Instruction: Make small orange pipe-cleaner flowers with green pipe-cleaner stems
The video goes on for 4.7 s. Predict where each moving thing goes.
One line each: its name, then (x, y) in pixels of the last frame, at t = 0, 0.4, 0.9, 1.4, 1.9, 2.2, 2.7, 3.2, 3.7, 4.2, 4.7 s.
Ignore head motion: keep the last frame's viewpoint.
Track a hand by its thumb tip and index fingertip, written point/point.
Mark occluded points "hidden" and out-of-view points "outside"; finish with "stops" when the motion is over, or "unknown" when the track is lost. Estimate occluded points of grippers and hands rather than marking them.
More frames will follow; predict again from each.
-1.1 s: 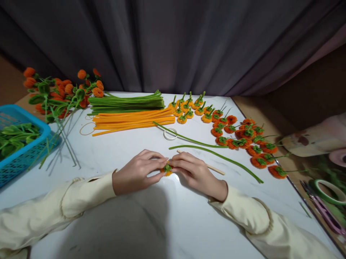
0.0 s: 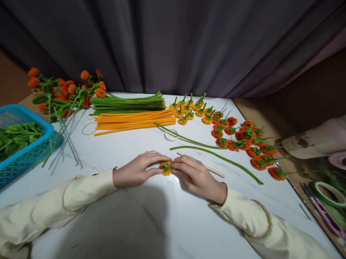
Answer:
small orange flower with green stem: (167, 168) (167, 168) (167, 168) (168, 168) (167, 171) (164, 171) (164, 173) (166, 174) stops
left hand: (164, 170)/(172, 161) (165, 170)/(174, 162) (162, 170)/(169, 165) (165, 180)/(168, 170) (163, 181)/(168, 173) (165, 178)/(166, 164) (166, 179)/(165, 167) (163, 176)/(166, 173) (163, 176)/(164, 179) (162, 175)/(163, 180) (163, 177)/(164, 177)
right hand: (176, 172)/(169, 169) (176, 173)/(171, 170) (176, 175)/(172, 170) (176, 180)/(172, 174) (176, 181)/(171, 178) (175, 177)/(168, 172) (172, 175)/(166, 167) (173, 178)/(169, 173) (175, 182)/(167, 178) (179, 190)/(169, 180) (180, 190)/(171, 181)

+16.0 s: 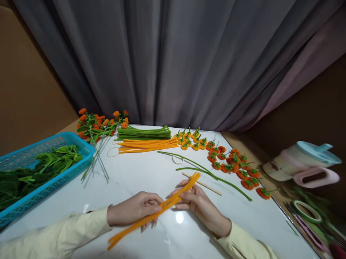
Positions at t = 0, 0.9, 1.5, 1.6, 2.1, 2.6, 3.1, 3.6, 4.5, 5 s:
orange pipe cleaner: (157, 214) (184, 211) (179, 210) (160, 209) (139, 194) (146, 192) (150, 191) stops
orange pipe cleaner: (158, 214) (186, 211) (191, 213) (199, 213) (199, 213) (196, 205) (198, 206) (197, 209) (197, 211) (194, 211)
orange pipe cleaner: (156, 212) (133, 146) (129, 150) stops
left hand: (165, 207)/(165, 210) (147, 156)/(148, 150) (181, 156)/(179, 164) (172, 151)/(169, 159) (174, 180)/(169, 189) (171, 183)/(172, 193) (176, 178)/(173, 186) (175, 176)/(169, 186) (174, 180)/(167, 190) (174, 180)/(168, 189)
right hand: (178, 192)/(180, 186) (184, 184)/(182, 180) (184, 183)/(182, 182) (186, 181)/(183, 176) (182, 189)/(176, 187) (178, 179)/(178, 188) (179, 178)/(180, 186) (178, 177)/(178, 185) (176, 179)/(176, 187) (176, 180)/(175, 188)

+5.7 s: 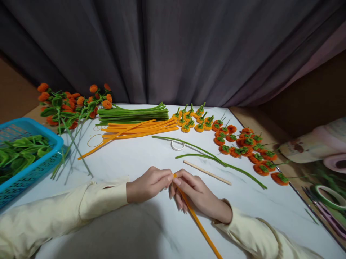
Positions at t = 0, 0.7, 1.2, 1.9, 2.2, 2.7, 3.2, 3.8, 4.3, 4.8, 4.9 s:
orange pipe cleaner: (197, 220) (208, 227) (205, 224) (206, 226) (207, 227) (210, 229) (209, 228) (213, 237) (214, 235) (193, 226) (193, 226)
right hand: (175, 179)/(173, 188) (177, 187)/(176, 194) (177, 182)/(169, 183) (178, 182)/(168, 175) (179, 186)/(171, 170) (181, 185)/(170, 169) (181, 185)/(169, 168) (179, 184)/(170, 173) (177, 182)/(171, 178) (174, 182)/(170, 191) (174, 182)/(169, 191)

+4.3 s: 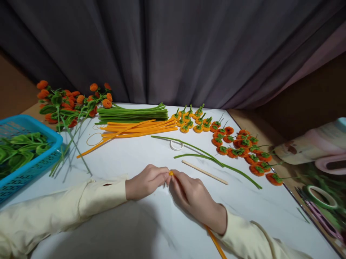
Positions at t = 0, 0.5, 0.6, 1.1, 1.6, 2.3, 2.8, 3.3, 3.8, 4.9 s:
orange pipe cleaner: hidden hidden hidden hidden hidden (165, 176) (162, 178) (158, 180) (159, 179) (141, 189)
orange pipe cleaner: (210, 232) (190, 223) (190, 223) (190, 223) (192, 224) (193, 221) (193, 221) (193, 222) (192, 220) (195, 218)
right hand: (175, 180)/(169, 177) (173, 181)/(168, 189) (172, 181)/(167, 189) (173, 182)/(168, 188) (172, 183)/(170, 191) (172, 177)/(168, 188) (172, 180)/(172, 195) (172, 182)/(172, 197) (173, 177)/(173, 192) (175, 174)/(173, 185)

